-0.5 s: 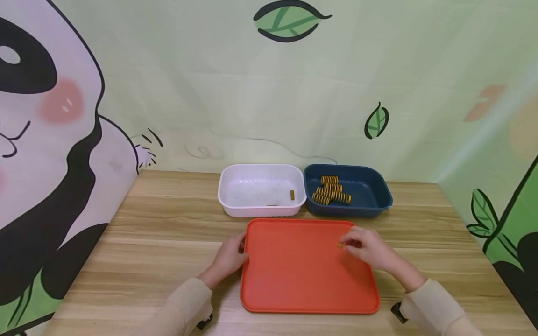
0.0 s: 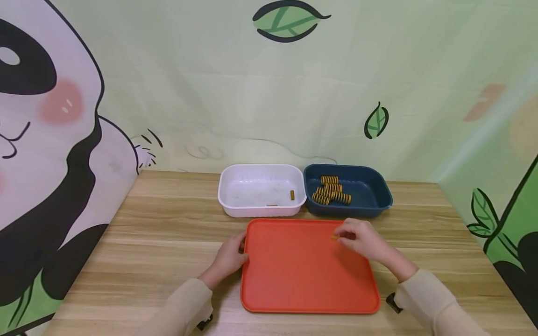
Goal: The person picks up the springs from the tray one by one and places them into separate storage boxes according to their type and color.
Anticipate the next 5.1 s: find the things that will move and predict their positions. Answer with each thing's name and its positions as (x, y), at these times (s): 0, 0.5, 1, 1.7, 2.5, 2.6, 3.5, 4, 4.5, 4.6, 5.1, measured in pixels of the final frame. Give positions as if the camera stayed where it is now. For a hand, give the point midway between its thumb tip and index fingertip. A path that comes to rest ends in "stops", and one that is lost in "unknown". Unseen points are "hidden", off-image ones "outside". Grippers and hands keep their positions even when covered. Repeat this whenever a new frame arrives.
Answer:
small yellow spring: (335, 237) (327, 225) (319, 213) (309, 206) (300, 201) (299, 200) (287, 195) (285, 193) (281, 192) stops
right hand: (328, 233) (320, 221) (314, 211) (305, 204) (296, 199) (294, 198) (284, 193) (282, 191) (279, 190) stops

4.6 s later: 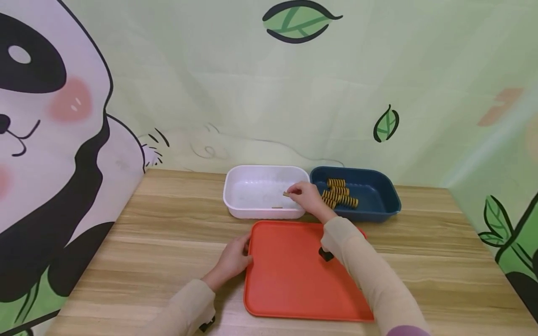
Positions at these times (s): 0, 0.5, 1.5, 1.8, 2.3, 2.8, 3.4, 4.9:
small yellow spring: (287, 194) (283, 194) (277, 196) stops
right hand: (284, 192) (280, 192) (275, 191) (273, 192) (273, 194) stops

